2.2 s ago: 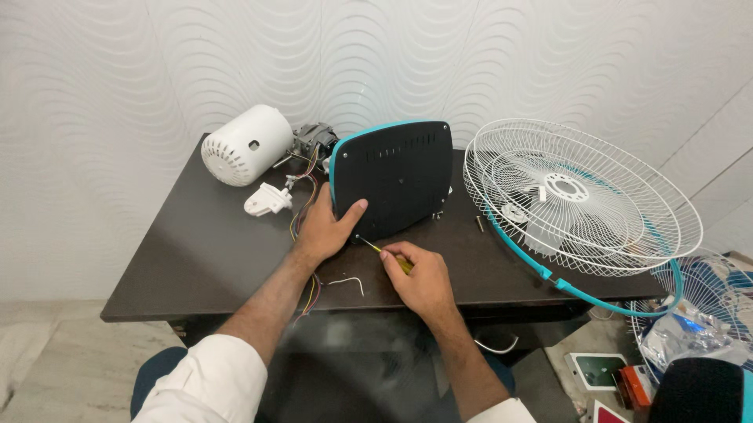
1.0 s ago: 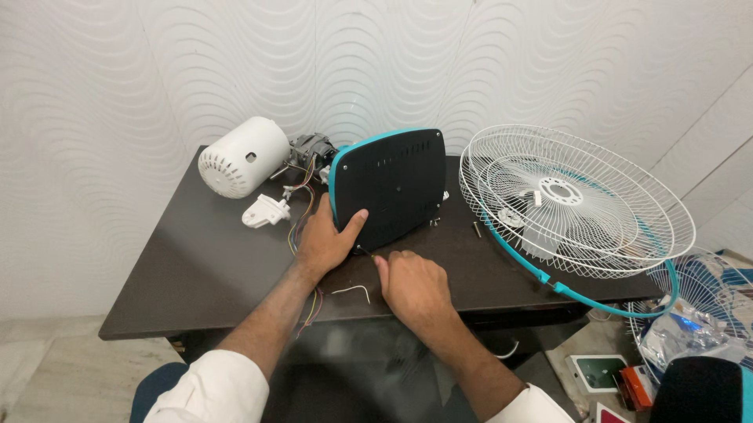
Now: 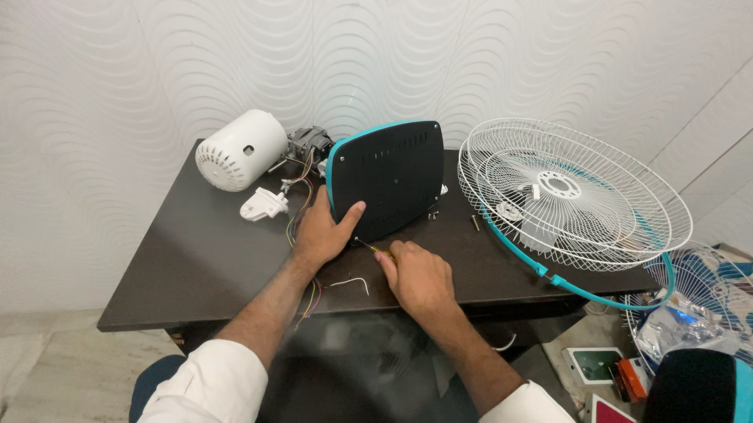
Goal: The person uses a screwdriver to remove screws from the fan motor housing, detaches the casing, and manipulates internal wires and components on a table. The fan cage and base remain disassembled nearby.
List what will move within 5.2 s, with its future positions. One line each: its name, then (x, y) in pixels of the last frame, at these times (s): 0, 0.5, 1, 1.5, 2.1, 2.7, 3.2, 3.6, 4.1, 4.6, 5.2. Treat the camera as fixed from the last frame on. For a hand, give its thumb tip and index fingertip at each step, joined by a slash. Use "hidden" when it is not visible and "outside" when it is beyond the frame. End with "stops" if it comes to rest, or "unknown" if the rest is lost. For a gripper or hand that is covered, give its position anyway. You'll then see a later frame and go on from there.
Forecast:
yellow-handled screwdriver: (380, 253) (381, 251) (380, 250) (386, 244) (363, 238) (361, 237) (361, 231) (359, 232) (357, 234) (358, 238) (453, 218)
left hand: (361, 206)/(340, 191) (362, 206)/(339, 192) (363, 206)/(341, 192) (364, 205)/(342, 192) (341, 188)/(344, 191) (343, 184)/(343, 187) (342, 182)/(343, 188) stops
right hand: (376, 255)/(395, 260) (379, 259)/(393, 252) (377, 258)/(392, 249) (374, 257)/(385, 249) (355, 239)/(365, 235) (356, 236)/(364, 235) (360, 232)/(368, 228) (359, 232)/(366, 227) (358, 236)/(365, 228) (357, 244)/(366, 233) (448, 227)/(459, 223)

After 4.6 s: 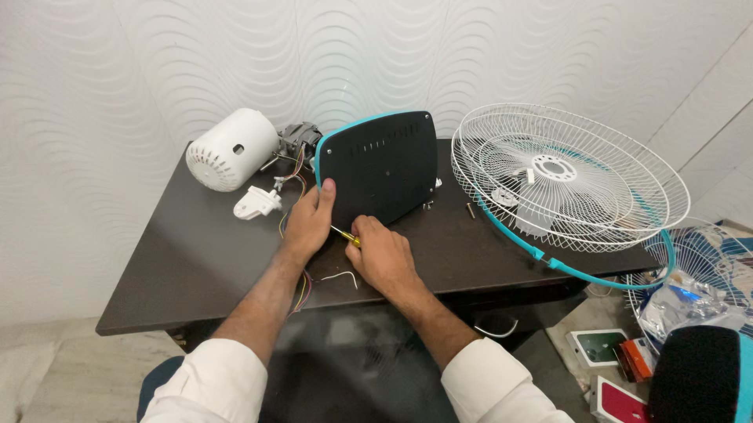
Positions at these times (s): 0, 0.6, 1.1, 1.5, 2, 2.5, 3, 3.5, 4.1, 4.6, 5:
yellow-handled screwdriver: (351, 237) (446, 212) (468, 199) (433, 228) (429, 227) (429, 224) (429, 219) (430, 220) (429, 215) stops
black and teal fan base: (378, 169) (375, 176) (362, 181) stops
left hand: (329, 181)/(333, 185) (325, 183)/(322, 202) (322, 182)/(301, 184) (335, 190)/(311, 181) (337, 193)/(313, 183) (337, 189)/(313, 174) (337, 189)/(311, 173) (338, 189)/(312, 180) stops
right hand: (350, 243)/(358, 231) (441, 221)/(452, 216) (462, 201)/(458, 203) (430, 229)/(437, 228) (427, 232)/(432, 228) (430, 229)/(442, 236) (432, 218)/(443, 233) (432, 222)/(445, 231) (428, 219)/(441, 223) (430, 219)/(442, 213) (430, 220)/(445, 212)

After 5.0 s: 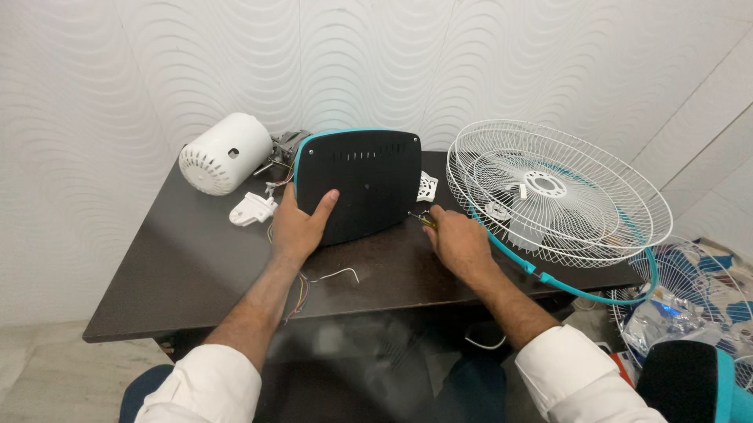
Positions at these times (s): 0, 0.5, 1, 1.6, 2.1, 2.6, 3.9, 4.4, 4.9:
yellow-handled screwdriver: (427, 221) (425, 219) (425, 209) (414, 210) (410, 209) (409, 213) (413, 217) (446, 209) (454, 197)
right hand: (425, 228)/(440, 221) (423, 222)/(438, 224) (413, 213)/(423, 215) (411, 216)/(418, 209) (411, 213)/(417, 208) (413, 216)/(418, 211) (412, 221)/(418, 216) (437, 213)/(447, 215) (454, 197)/(455, 207)

